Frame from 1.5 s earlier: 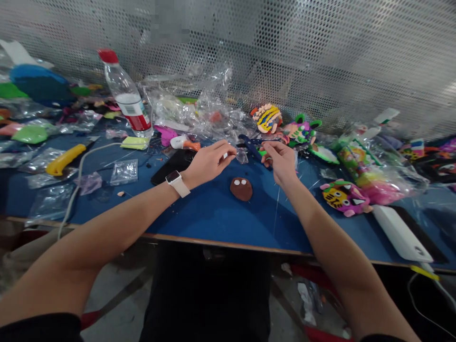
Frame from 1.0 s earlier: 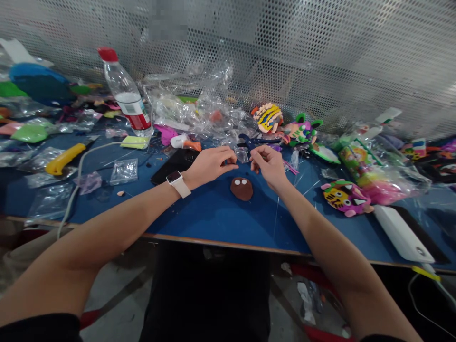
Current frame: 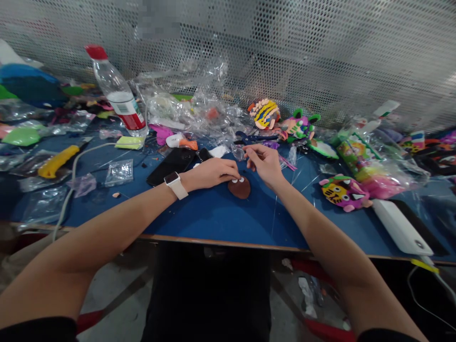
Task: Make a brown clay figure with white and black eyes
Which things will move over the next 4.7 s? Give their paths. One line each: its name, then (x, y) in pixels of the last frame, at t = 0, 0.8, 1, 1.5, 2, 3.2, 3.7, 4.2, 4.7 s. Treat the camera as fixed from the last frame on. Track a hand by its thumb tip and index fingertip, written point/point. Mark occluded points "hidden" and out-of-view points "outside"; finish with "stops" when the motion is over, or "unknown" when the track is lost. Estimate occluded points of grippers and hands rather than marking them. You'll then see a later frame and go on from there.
left hand: (236, 178)/(240, 181) (235, 178)/(237, 181) (235, 178)/(237, 181) (231, 174)/(236, 180) (229, 175)/(233, 182) (229, 175)/(233, 182) (227, 171)/(230, 178) stops
right hand: (245, 147)/(242, 150) (246, 147)/(242, 150) (246, 147)/(242, 151) (246, 147)/(242, 150) (246, 147)/(243, 150) (246, 147)/(242, 151) (245, 156)/(240, 155) (242, 176)/(238, 176) (242, 175)/(237, 176)

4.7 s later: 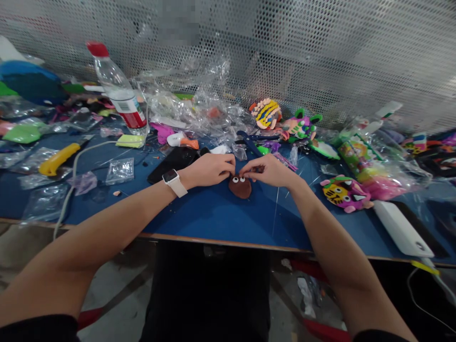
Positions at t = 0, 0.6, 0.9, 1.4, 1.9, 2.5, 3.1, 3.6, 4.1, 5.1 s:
brown clay figure with eyes: (240, 187) (240, 187) (240, 187) (240, 187) (240, 187) (240, 187) (240, 187) (240, 187) (241, 189) (245, 178)
left hand: (227, 171)/(230, 178) (228, 171)/(230, 179) (228, 172)/(230, 179) (227, 172)/(230, 179) (228, 174)/(230, 181) (227, 174)/(229, 180) (227, 174)/(228, 180) (238, 188)/(237, 176) (239, 178)/(238, 175) (241, 171)/(240, 174)
right hand: (243, 175)/(238, 176) (240, 175)/(237, 176) (240, 176)/(237, 176) (240, 175)/(237, 176) (239, 178)/(238, 181) (239, 182)/(241, 186) (244, 181)/(241, 184) (244, 180)/(241, 178) (240, 177)/(243, 178) (241, 171)/(238, 167)

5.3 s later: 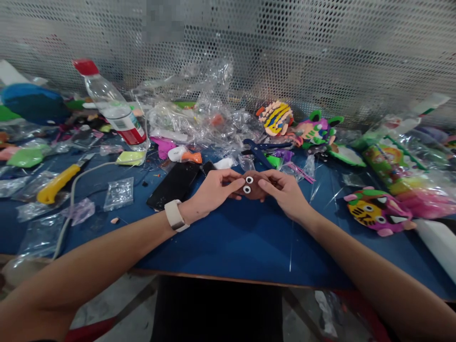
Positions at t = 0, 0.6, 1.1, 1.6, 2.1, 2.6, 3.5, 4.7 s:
brown clay figure with eyes: (253, 186) (256, 186) (257, 196) (255, 206) stops
small plastic bag of black clay: (209, 168) (209, 168) (209, 168) (209, 168) (209, 168) (217, 172) (239, 181) (244, 188)
left hand: (247, 180)/(247, 184) (254, 192)/(251, 187) (249, 185)/(247, 179) (235, 206)/(253, 201) (237, 196)/(251, 197) (220, 172)/(225, 161) (247, 176)/(244, 167) (247, 183)/(251, 178)
right hand: (257, 182)/(253, 180) (261, 177)/(257, 177) (255, 183)/(249, 182) (262, 183)/(256, 177) (260, 182)/(256, 184) (258, 182)/(256, 186) (258, 188)/(254, 189) (254, 193)/(250, 189)

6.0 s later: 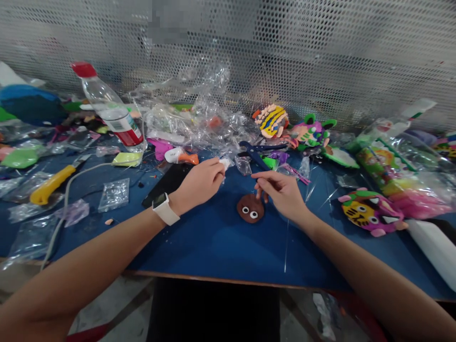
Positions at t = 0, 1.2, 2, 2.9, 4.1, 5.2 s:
left hand: (219, 172)/(221, 181) (251, 198)/(253, 194) (252, 197)/(247, 198) (256, 238)/(270, 196) (254, 211)/(256, 187) (252, 196)/(249, 194)
right hand: (257, 180)/(251, 178) (245, 197)/(249, 198) (247, 194)/(252, 196) (266, 174)/(274, 175) (259, 179)/(260, 179) (249, 196)/(251, 193)

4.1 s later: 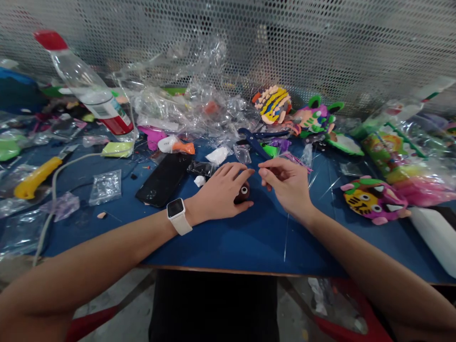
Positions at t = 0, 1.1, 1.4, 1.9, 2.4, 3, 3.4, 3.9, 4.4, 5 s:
left hand: (252, 201)/(255, 177) (250, 187)/(247, 185) (250, 188)/(246, 184) (250, 189)/(247, 186) (247, 186)/(248, 182) (248, 189)/(248, 188) (246, 187)/(248, 186) (244, 186)/(249, 186) (243, 188)/(248, 187) (242, 198)/(241, 198)
right hand: (258, 168)/(259, 168) (247, 186)/(250, 183) (248, 187)/(255, 179) (248, 189)/(255, 179) (249, 185)/(252, 175) (248, 188)/(249, 177) (247, 185)/(249, 175) (247, 186)/(248, 177) (245, 189)/(246, 180) (246, 198)/(249, 194)

